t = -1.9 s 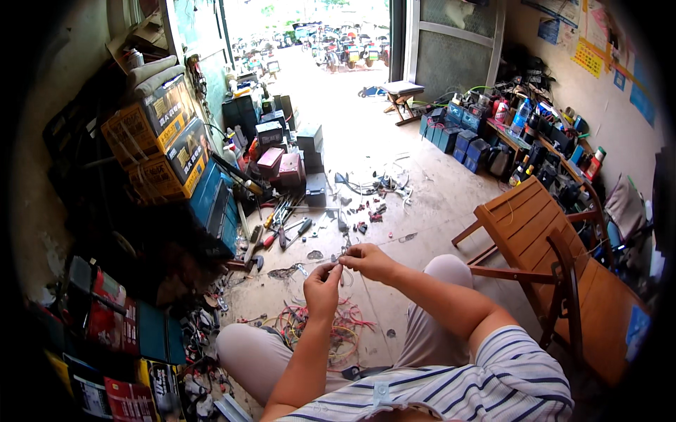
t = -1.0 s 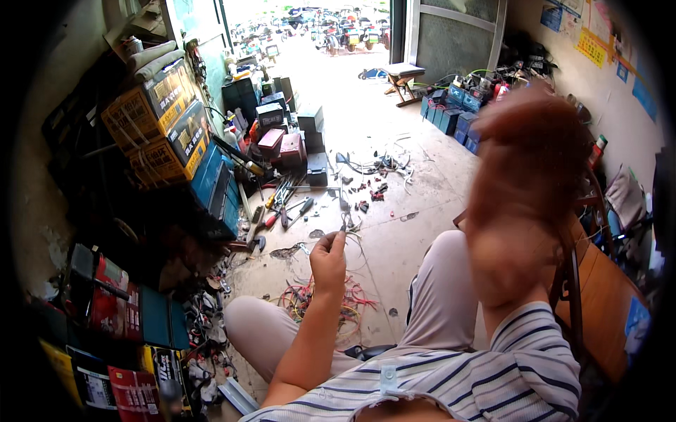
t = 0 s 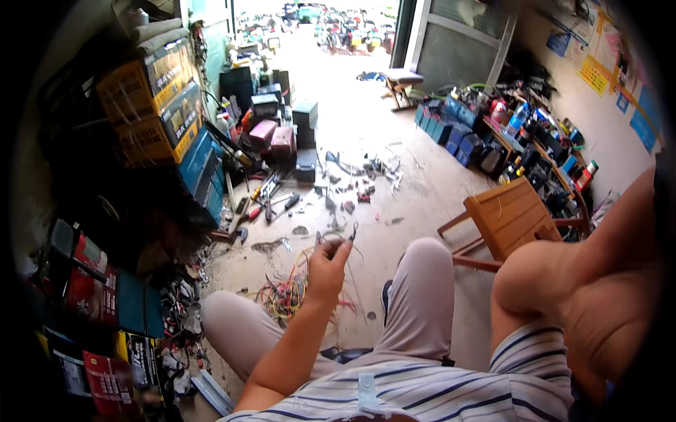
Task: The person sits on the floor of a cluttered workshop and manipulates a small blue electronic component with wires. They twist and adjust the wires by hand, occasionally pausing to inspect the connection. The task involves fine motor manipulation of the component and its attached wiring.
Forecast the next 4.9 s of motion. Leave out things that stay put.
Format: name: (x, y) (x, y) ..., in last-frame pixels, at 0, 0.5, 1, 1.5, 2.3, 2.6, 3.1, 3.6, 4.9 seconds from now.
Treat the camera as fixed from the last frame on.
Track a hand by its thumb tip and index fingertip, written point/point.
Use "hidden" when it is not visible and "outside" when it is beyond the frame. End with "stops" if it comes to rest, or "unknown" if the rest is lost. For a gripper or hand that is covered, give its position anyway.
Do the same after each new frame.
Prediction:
small blue component with thin wires: (352, 237) (363, 230) (331, 184) (328, 192) (337, 196) (338, 195) (326, 200) stops
left hand: (347, 243)/(347, 244) (359, 237)/(360, 238) (327, 185)/(329, 189) (328, 194)/(329, 200) (338, 199)/(341, 205) (338, 195)/(340, 199) (324, 204)/(326, 209) (322, 196)/(324, 200) (327, 202)/(330, 208)

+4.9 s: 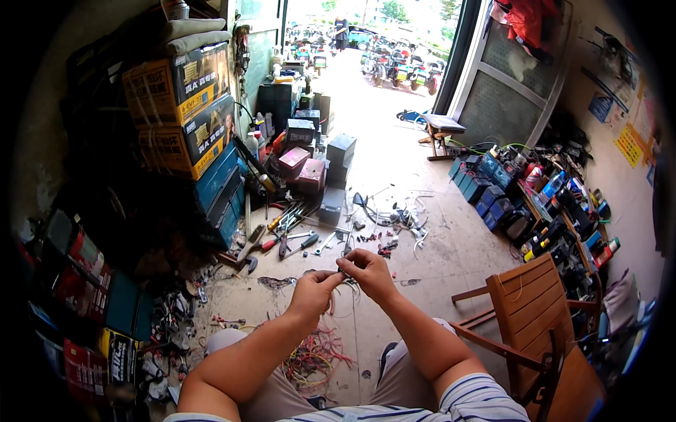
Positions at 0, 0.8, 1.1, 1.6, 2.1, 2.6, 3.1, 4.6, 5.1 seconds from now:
left hand: (342, 274)/(343, 279) (340, 271)/(340, 275) (341, 271)/(340, 275) (343, 275)/(343, 276) (342, 276)/(342, 277) (335, 276)/(339, 277) (339, 278)/(342, 279) (330, 276)/(332, 281) (330, 273)/(328, 280)
right hand: (341, 263)/(343, 266) (347, 260)/(350, 263) (344, 265)/(346, 267) (346, 268)/(350, 269) (346, 268)/(349, 271) (348, 262)/(351, 272) (353, 260)/(354, 273) (342, 271)/(336, 270) (342, 267)/(334, 266)

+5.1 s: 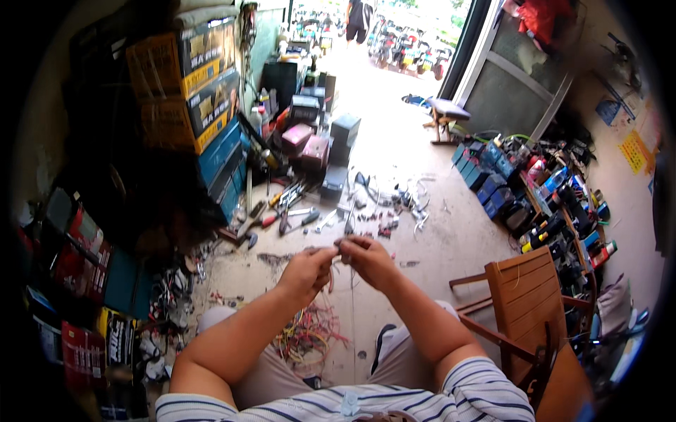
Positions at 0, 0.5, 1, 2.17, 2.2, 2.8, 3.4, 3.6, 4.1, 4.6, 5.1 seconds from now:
small blue component with thin wires: (338, 248) (334, 247) (339, 246) (322, 244) (321, 243) (321, 237) (317, 233) (332, 225) (323, 237) (331, 236) (331, 232)
left hand: (332, 249)/(330, 256) (327, 246)/(329, 255) (335, 250)/(336, 252) (319, 246)/(318, 249) (319, 246)/(318, 250) (339, 227)/(330, 209) (473, 257)/(481, 251) (484, 256)/(488, 254) (465, 259)/(462, 260) (457, 251)/(447, 251) (478, 277)/(472, 286)
right hand: (344, 244)/(336, 243) (344, 236)/(333, 241) (351, 236)/(337, 237) (324, 243)/(320, 242) (323, 243)/(319, 242) (324, 235)/(323, 241) (321, 225)/(320, 232) (337, 222)/(334, 225) (326, 233)/(325, 238) (332, 234)/(332, 241) (334, 227)/(332, 232)

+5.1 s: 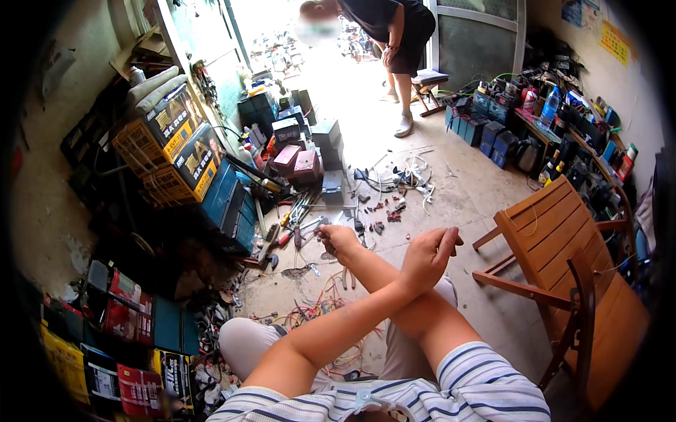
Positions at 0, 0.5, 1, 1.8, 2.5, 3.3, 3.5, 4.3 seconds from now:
small blue component with thin wires: (318, 231) (318, 233) (320, 232) (312, 247) (312, 247) (312, 247) (312, 247) (314, 252)
left hand: (454, 232)/(456, 244) (456, 213)/(481, 230) (315, 216)/(324, 216) (306, 255)/(311, 255) (307, 256)/(310, 257) (309, 255)/(309, 255) (309, 254)/(309, 254) (310, 258)/(312, 260)
right hand: (319, 226)/(318, 231) (318, 228)/(316, 233) (311, 237)/(309, 241) (316, 244)/(315, 248) stops

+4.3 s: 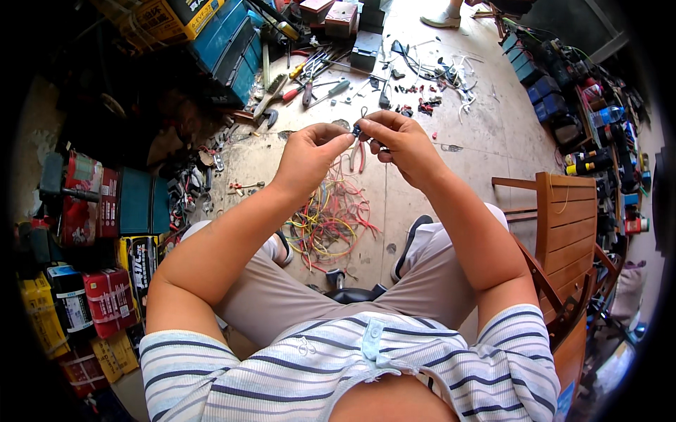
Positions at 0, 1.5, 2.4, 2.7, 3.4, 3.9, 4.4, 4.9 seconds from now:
small blue component with thin wires: (357, 130) (351, 128) (349, 125) (346, 129) (345, 119) (343, 119) (344, 119) (350, 117)
right hand: (365, 125)/(361, 127) (360, 135)/(356, 135) (358, 135)/(359, 127) (359, 137)/(358, 130) (358, 130)/(359, 126) (365, 133)/(364, 128) (358, 142)/(363, 140) (361, 145)/(368, 146)

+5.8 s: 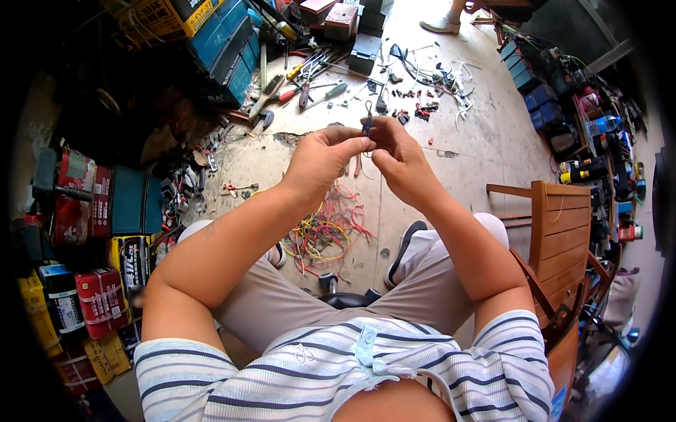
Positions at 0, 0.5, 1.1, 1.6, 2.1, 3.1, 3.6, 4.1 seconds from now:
small blue component with thin wires: (367, 124) (360, 132) (364, 133) (360, 126) (373, 146) (375, 158) (371, 145) (374, 148)
left hand: (367, 142)/(368, 138) (357, 146)/(360, 146) (361, 147)/(359, 147) (354, 136)/(355, 140) (369, 157)/(369, 158) (369, 162)/(371, 165) (364, 153)/(365, 159) (364, 156)/(370, 160)
right hand: (373, 147)/(368, 124) (368, 146)/(367, 129) (371, 135)/(368, 144) (369, 152)/(366, 153) (381, 133)/(379, 138) (381, 147)/(377, 149) (377, 150)/(372, 142) (376, 157)/(368, 146)

